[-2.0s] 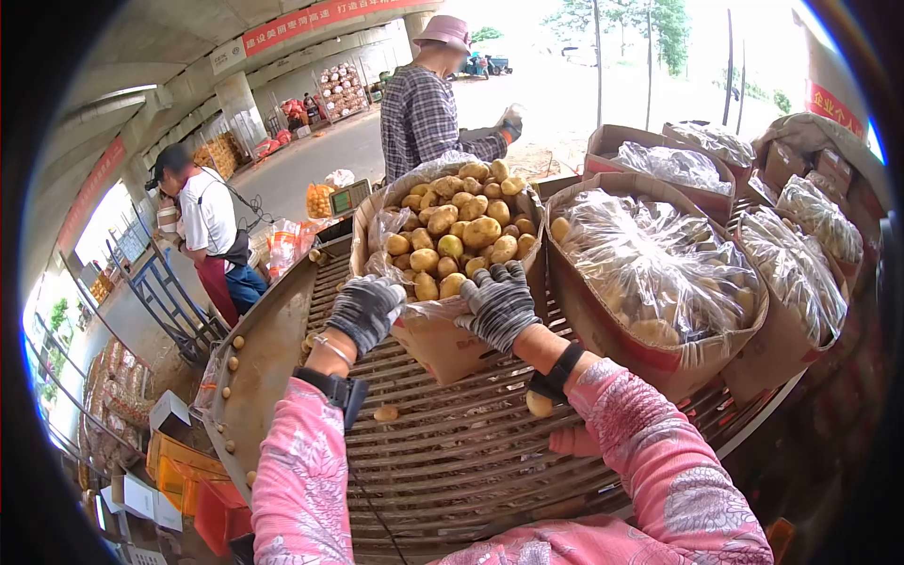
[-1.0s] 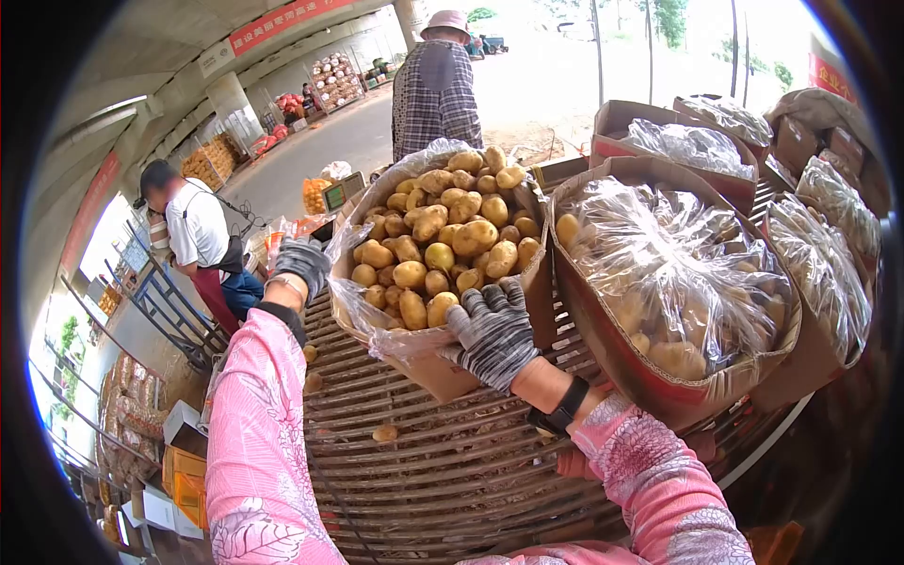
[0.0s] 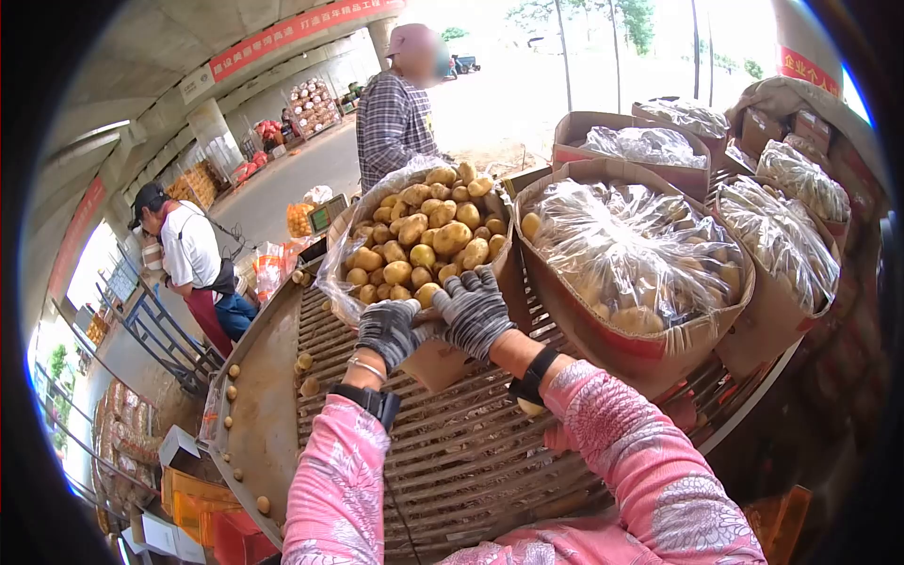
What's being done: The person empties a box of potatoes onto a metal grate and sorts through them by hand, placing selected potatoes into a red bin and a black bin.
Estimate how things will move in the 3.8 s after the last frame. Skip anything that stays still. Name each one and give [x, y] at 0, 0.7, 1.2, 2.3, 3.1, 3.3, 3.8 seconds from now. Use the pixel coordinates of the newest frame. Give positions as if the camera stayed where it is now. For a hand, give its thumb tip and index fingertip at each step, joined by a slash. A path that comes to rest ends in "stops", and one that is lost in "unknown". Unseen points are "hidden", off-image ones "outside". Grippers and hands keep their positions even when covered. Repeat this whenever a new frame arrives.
cardboard banana box: [428, 271] [412, 274] [408, 268] [345, 288] [334, 320] [335, 326] [345, 322]
clear plastic box liner: [336, 268] [333, 286] [328, 277] [283, 341] [262, 256] [260, 257] [268, 261]
left hand: [437, 328]/[413, 317] [431, 326]/[412, 321] [430, 330]/[410, 326] [345, 388]/[331, 373] [335, 427]/[338, 419] [326, 431]/[324, 427] [325, 442]/[329, 434]
right hand: [440, 327]/[441, 293] [432, 331]/[442, 298] [437, 330]/[442, 301] [328, 383]/[324, 371] [309, 453]/[299, 441] [309, 488]/[291, 472] [431, 346]/[425, 353]

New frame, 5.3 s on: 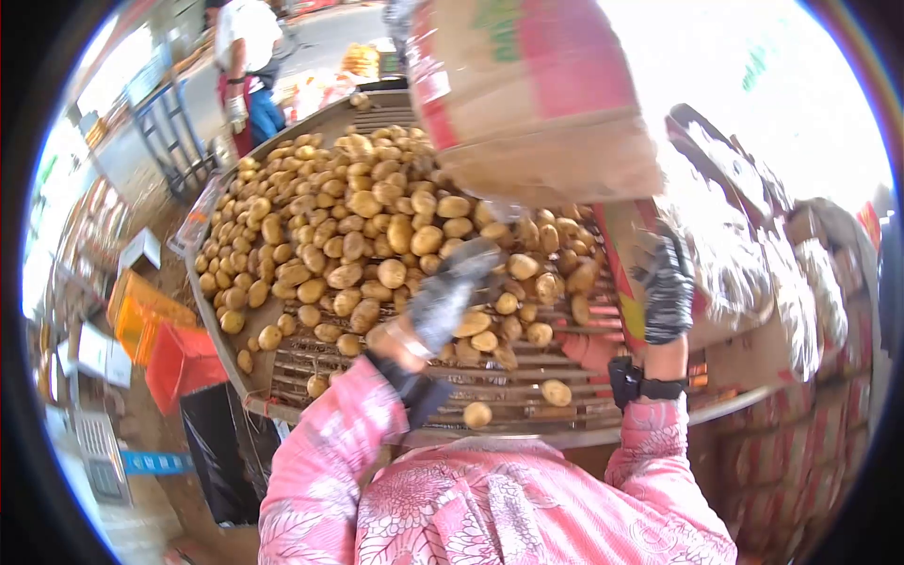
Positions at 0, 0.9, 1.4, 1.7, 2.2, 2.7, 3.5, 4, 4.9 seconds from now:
small blemished potato: hidden hidden hidden hidden hidden hidden hidden [479, 258] [371, 373]
left hand: [482, 258]/[498, 252] [389, 411]/[375, 402] [392, 405]/[380, 400] [389, 403]/[375, 397] [386, 403]/[374, 399] [390, 402]/[377, 401] [347, 399]/[338, 397] [343, 397]/[335, 398] [354, 348]/[378, 349]
right hand: [656, 242]/[656, 225] [577, 421]/[584, 415] [575, 413]/[585, 402] [572, 393]/[578, 383] [565, 397]/[569, 388] [549, 395]/[551, 382] [504, 300]/[512, 280] [471, 273]/[476, 251] [349, 377]/[352, 341]

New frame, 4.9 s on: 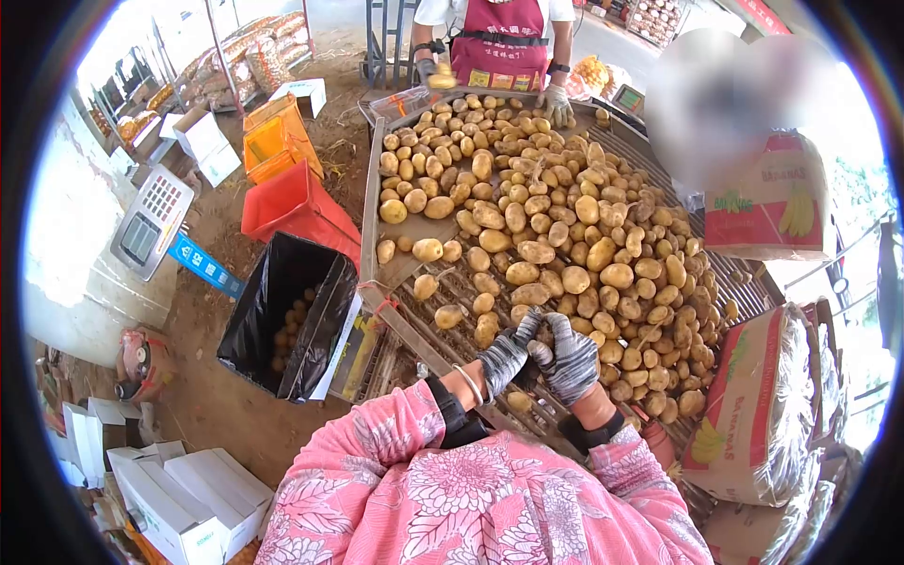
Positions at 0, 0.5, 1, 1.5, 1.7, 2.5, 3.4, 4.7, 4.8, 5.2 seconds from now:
small blemished potato: [538, 350] [532, 339] [525, 327] [555, 338] [556, 337] [560, 335] [569, 332] hidden hidden hidden
left hand: [540, 320]/[549, 334] [538, 310]/[533, 299] [504, 289]/[516, 305] [547, 327]/[538, 323] [537, 312]/[537, 340] [555, 294]/[558, 349] [558, 305]/[560, 322] [439, 348]/[434, 337] [427, 321]/[423, 310] [392, 226]/[394, 199]
right hand: [525, 342]/[546, 314] [541, 306]/[543, 306] [530, 337]/[539, 307] [552, 355]/[571, 325] [560, 335]/[567, 328] [587, 333]/[581, 318] [591, 341]/[580, 327] [604, 397]/[618, 371] [602, 397]/[617, 370] [587, 403]/[615, 372]

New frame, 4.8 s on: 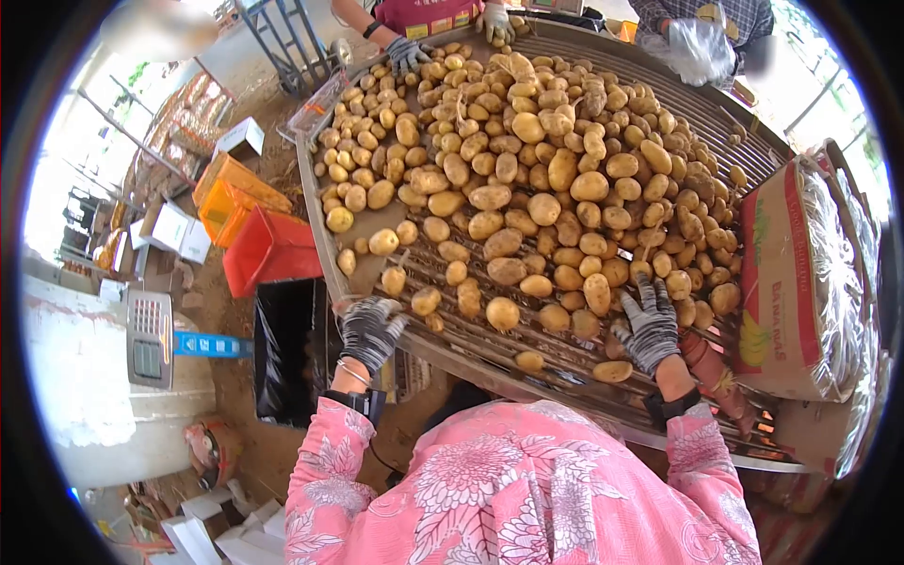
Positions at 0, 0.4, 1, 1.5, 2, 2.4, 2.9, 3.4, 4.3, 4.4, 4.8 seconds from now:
greenish-yellow potato: [339, 219] [339, 219] [355, 229] [377, 287] stops
large oval yellow potato: [589, 186] [589, 186] [589, 186] [589, 186] [517, 133] [496, 132] [496, 132] [488, 140] [372, 172] stops
plump yellow potato: hidden hidden hidden hidden hidden [581, 188] [581, 188] [581, 188] [580, 195] [585, 204] [573, 260]
left hand: [402, 318]/[395, 309] [342, 235]/[333, 209] [357, 242]/[353, 215] [385, 305]/[373, 271] stops
right hand: [618, 328]/[626, 293] [605, 339]/[625, 295] [606, 332]/[626, 299] [588, 153]/[596, 145] [526, 157]/[536, 118] [485, 245]/[484, 200] [506, 148]/[509, 125] [473, 169]/[495, 122] [576, 204]/[593, 181] [579, 224]/[598, 198] [575, 289]/[582, 245]

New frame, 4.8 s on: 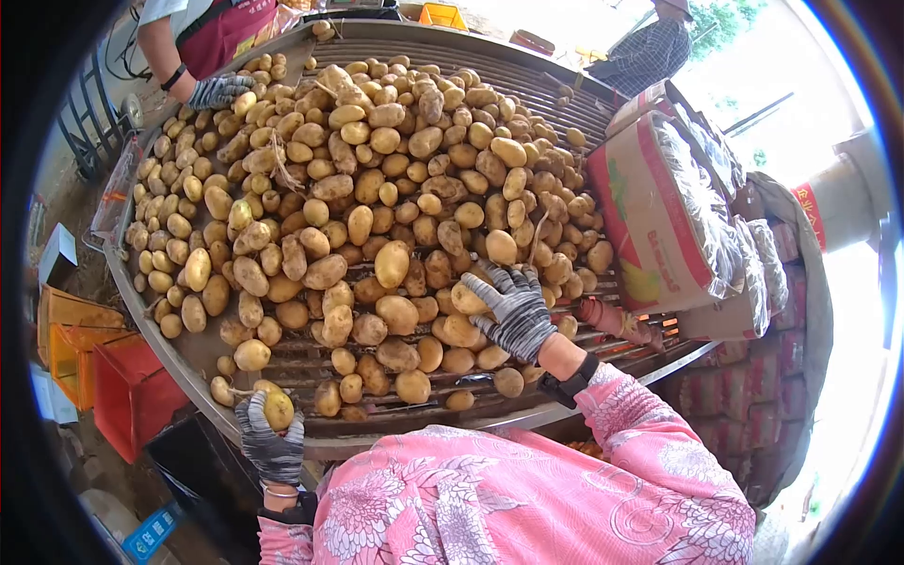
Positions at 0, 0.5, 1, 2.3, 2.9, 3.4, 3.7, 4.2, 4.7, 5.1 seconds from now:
round potato with a long stem: hidden hidden hidden hidden [553, 277] [544, 278] [563, 301] [544, 359] [488, 375] [490, 376]
plump yellow potato: [470, 297] [479, 327] hidden hidden hidden hidden hidden hidden hidden hidden
left hand: [293, 417]/[262, 394] [295, 417]/[262, 391] [291, 417]/[247, 396] [491, 400]/[478, 376] [466, 384]/[456, 369] [421, 417]/[406, 403] [475, 397]/[462, 382] [517, 356]/[511, 343] [462, 378]/[478, 346] [453, 375]/[489, 357]
right hand: [478, 320]/[471, 276] [470, 257]/[464, 240] [320, 217]/[305, 216] [615, 210]/[586, 212] [582, 248]/[567, 250] [527, 257]/[527, 247] [558, 274]/[549, 273] [558, 360]/[552, 350] [548, 320]/[542, 289] [546, 337]/[536, 313]

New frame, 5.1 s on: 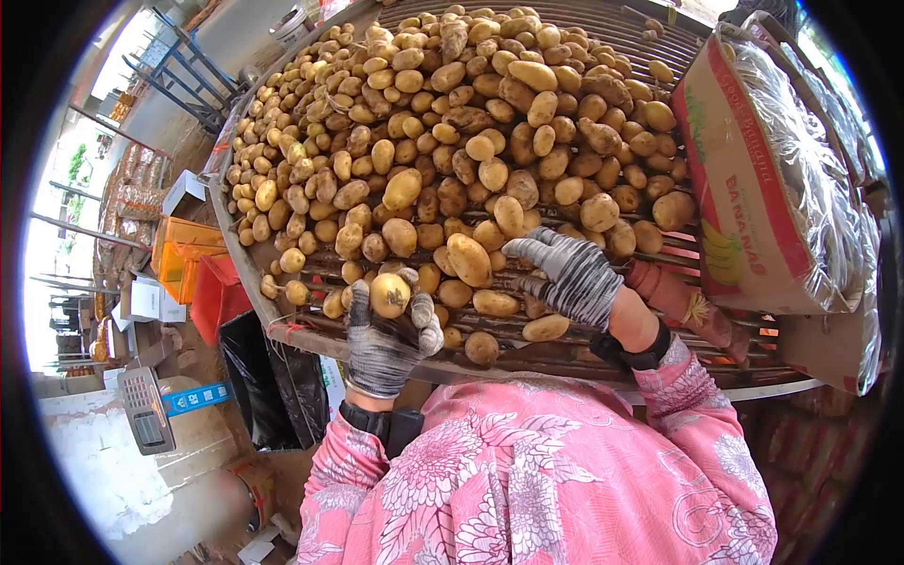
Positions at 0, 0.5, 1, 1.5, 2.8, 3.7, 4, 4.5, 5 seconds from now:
round potato with a long stem: [390, 294] [342, 345] [346, 346] [344, 343] [337, 346] [342, 344] [347, 342] [332, 344] [291, 331]
left hand: [354, 283]/[409, 278] [342, 345]/[338, 326] [345, 329]/[343, 326] [345, 323]/[345, 320] [320, 325]/[328, 327] [327, 321]/[335, 323] [335, 317]/[341, 321] [319, 324]/[327, 324] [276, 313]/[290, 310]
right hand: [523, 282]/[515, 249] [522, 233]/[519, 186] [495, 267]/[492, 231] [391, 293]/[383, 282] [469, 138]/[463, 109] [492, 208]/[487, 154] [508, 286]/[484, 245] [578, 208]/[578, 154] [486, 247]/[490, 206]

